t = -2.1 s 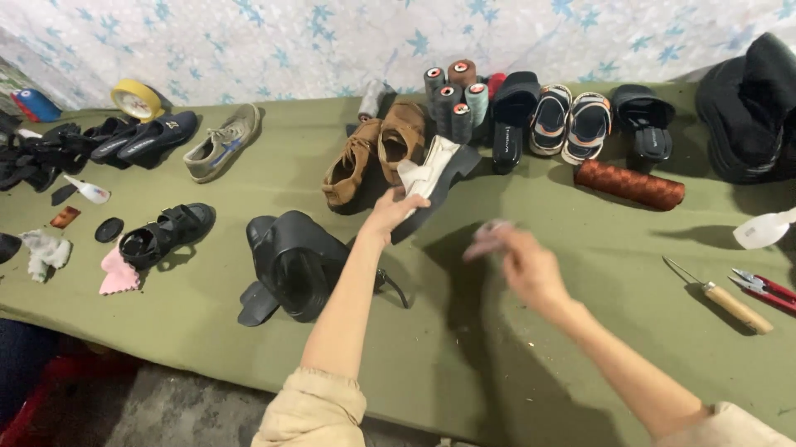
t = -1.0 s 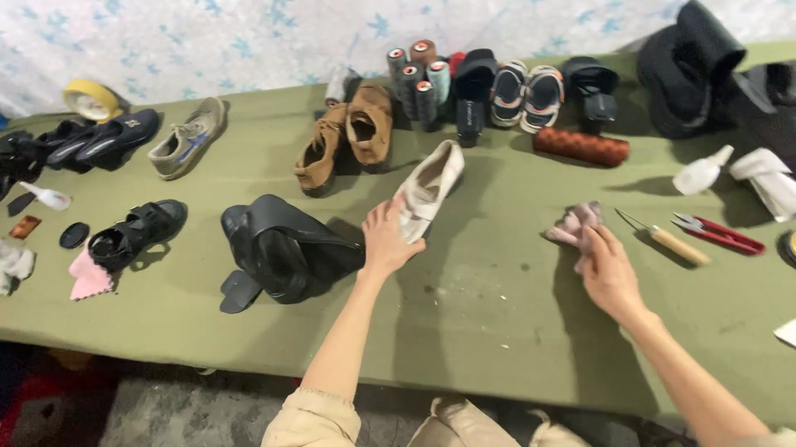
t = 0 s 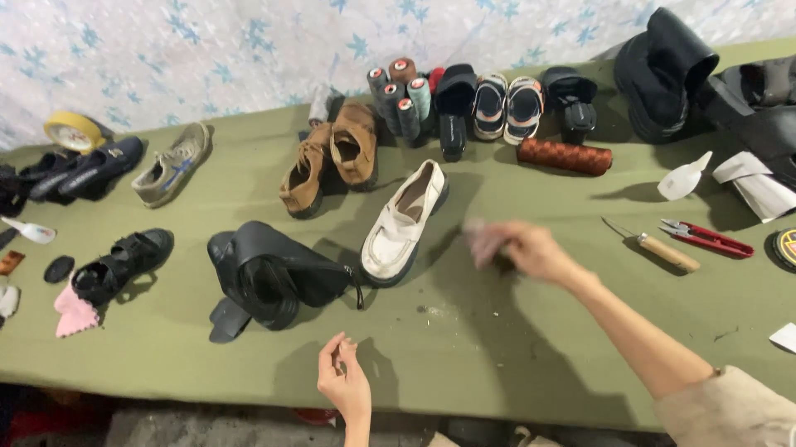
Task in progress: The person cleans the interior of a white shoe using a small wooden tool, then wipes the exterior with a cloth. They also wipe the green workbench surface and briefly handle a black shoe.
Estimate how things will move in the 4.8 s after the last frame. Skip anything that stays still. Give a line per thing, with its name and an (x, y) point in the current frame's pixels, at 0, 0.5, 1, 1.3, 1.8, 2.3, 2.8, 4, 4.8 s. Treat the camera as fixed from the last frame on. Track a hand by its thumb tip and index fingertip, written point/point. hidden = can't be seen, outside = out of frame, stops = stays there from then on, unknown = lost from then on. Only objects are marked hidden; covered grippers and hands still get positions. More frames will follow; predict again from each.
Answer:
white loafer: (403, 222) (403, 222) (403, 222) (403, 222) (403, 222) (403, 222) (401, 204) (388, 198) (388, 198)
mauve cloth: (483, 242) (431, 311) (482, 297) (511, 279) (429, 289) (436, 292) (483, 242) (406, 246) (403, 323)
left hand: (342, 345)/(342, 336) (333, 353)/(335, 343) (335, 353)/(336, 345) (334, 352)/(335, 344) (333, 355)/(335, 345) (385, 322)/(371, 303) (392, 263)/(368, 193) (313, 245)/(286, 233) (451, 370)/(442, 347)
right hand: (514, 250)/(476, 240) (460, 324)/(429, 337) (501, 344)/(488, 302) (505, 315)/(506, 281) (465, 300)/(435, 268) (469, 300)/(438, 284) (508, 273)/(493, 242) (427, 273)/(408, 248) (439, 336)/(415, 309)

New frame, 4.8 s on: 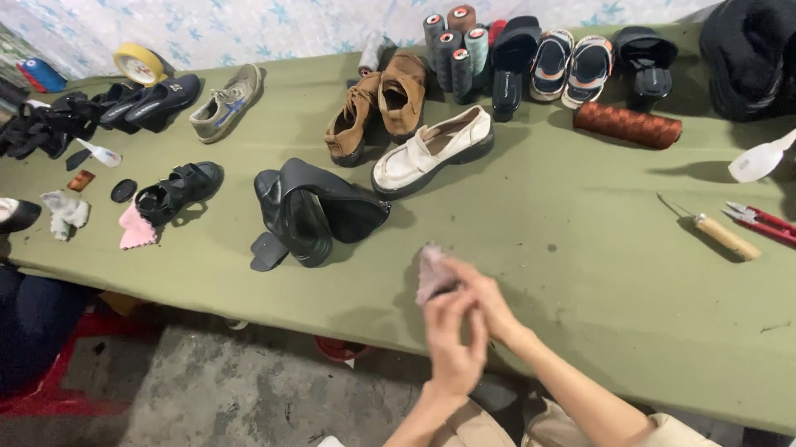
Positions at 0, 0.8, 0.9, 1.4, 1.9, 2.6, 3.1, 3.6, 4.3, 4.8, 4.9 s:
mauve cloth: (433, 273) (549, 294) (540, 288) (396, 265) (367, 301) (391, 252) (299, 306) (274, 387) (265, 385) (368, 340) (351, 343)
left hand: (476, 317)/(470, 294) (577, 321)/(574, 285) (553, 316)/(561, 282) (415, 299)/(409, 258) (370, 331)/(371, 295) (393, 281)/(390, 244) (285, 325)/(284, 301) (260, 376)/(283, 365) (254, 386)/(265, 366) (349, 336)/(363, 329) (336, 332)/(350, 330)
right hand: (466, 291)/(445, 262) (586, 293)/(600, 262) (588, 293)/(596, 264) (588, 295)/(597, 265) (590, 293)/(598, 262) (589, 294)/(594, 264) stops

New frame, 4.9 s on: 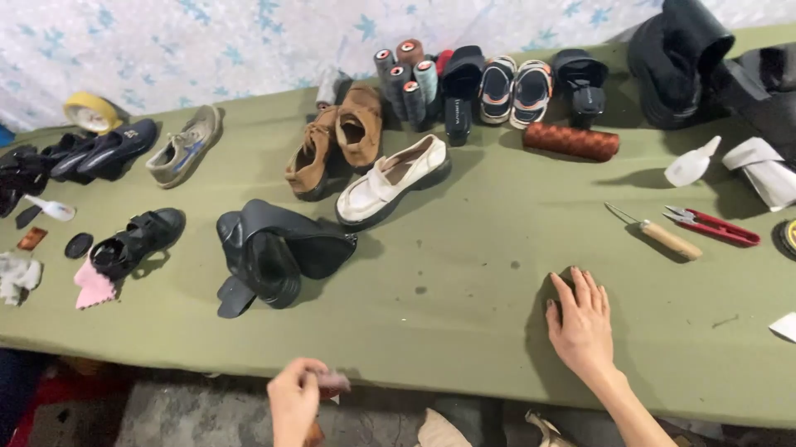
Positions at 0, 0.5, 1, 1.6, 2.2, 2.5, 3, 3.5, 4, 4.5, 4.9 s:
mauve cloth: (328, 381) (336, 364) (309, 318) (408, 315) (509, 313) (472, 324) (371, 373) (205, 412) (530, 300) (628, 266) (628, 266)
left hand: (311, 372)/(326, 368) (342, 357)/(358, 355) (310, 334)/(302, 310) (301, 435)/(303, 430) (506, 325)/(508, 300) (450, 350)/(446, 308) (307, 390)/(326, 388) (281, 388)/(289, 390) (481, 324)/(470, 334) (429, 300)/(432, 293) (287, 268)/(237, 262)
right hand: (553, 304)/(556, 278) (554, 304)/(556, 277) (553, 304)/(555, 278) (553, 305)/(556, 278) (510, 307)/(502, 294) (490, 304)/(487, 313) (445, 335)/(442, 332) (456, 330)/(447, 334) (518, 286)/(506, 284) (541, 253)/(562, 217) (536, 255)/(549, 227)

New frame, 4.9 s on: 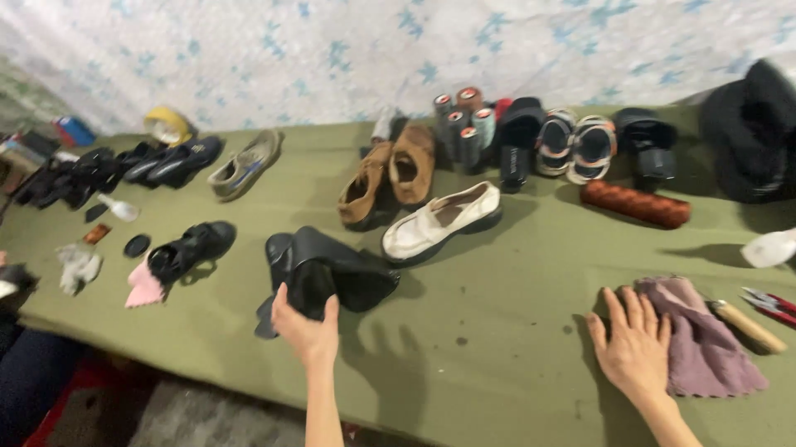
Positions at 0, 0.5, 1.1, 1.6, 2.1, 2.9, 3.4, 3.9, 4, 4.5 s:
black leather boot: (323, 269) (320, 271) (289, 280) (434, 278) (525, 255) (443, 320) (304, 201) (271, 215) (264, 217) (270, 246)
left hand: (330, 301)/(284, 289) (305, 292)/(272, 287) (256, 305)/(235, 290) (338, 287)/(364, 232) (478, 239)/(494, 204) (417, 296)/(405, 286) (253, 191)/(255, 165) (225, 242)/(217, 225) (215, 253)/(204, 236) (233, 274)/(220, 263)
right hand: (590, 321)/(606, 292) (589, 319)/(605, 293) (590, 321)/(604, 296) (632, 323)/(632, 303) (562, 355)/(592, 310) (673, 296)/(656, 290) (589, 323)/(592, 298) (589, 328)/(599, 305) stops

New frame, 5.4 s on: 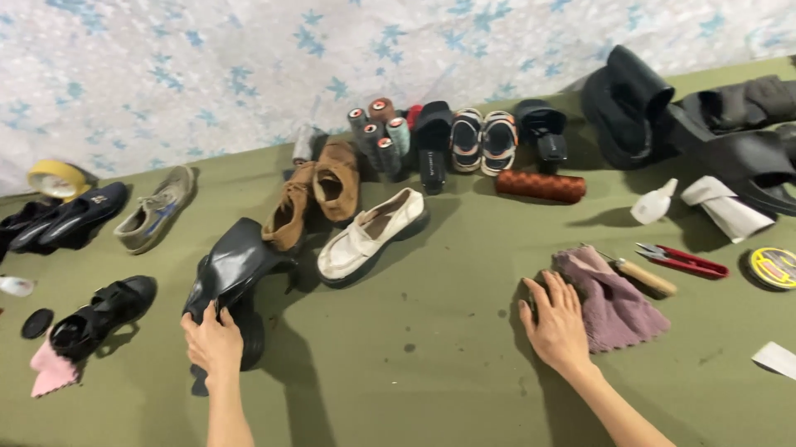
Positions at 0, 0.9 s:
left hand: (222, 312)/(212, 304) (354, 391)/(355, 391)
right hand: (523, 306)/(529, 282) (596, 304)/(602, 293)

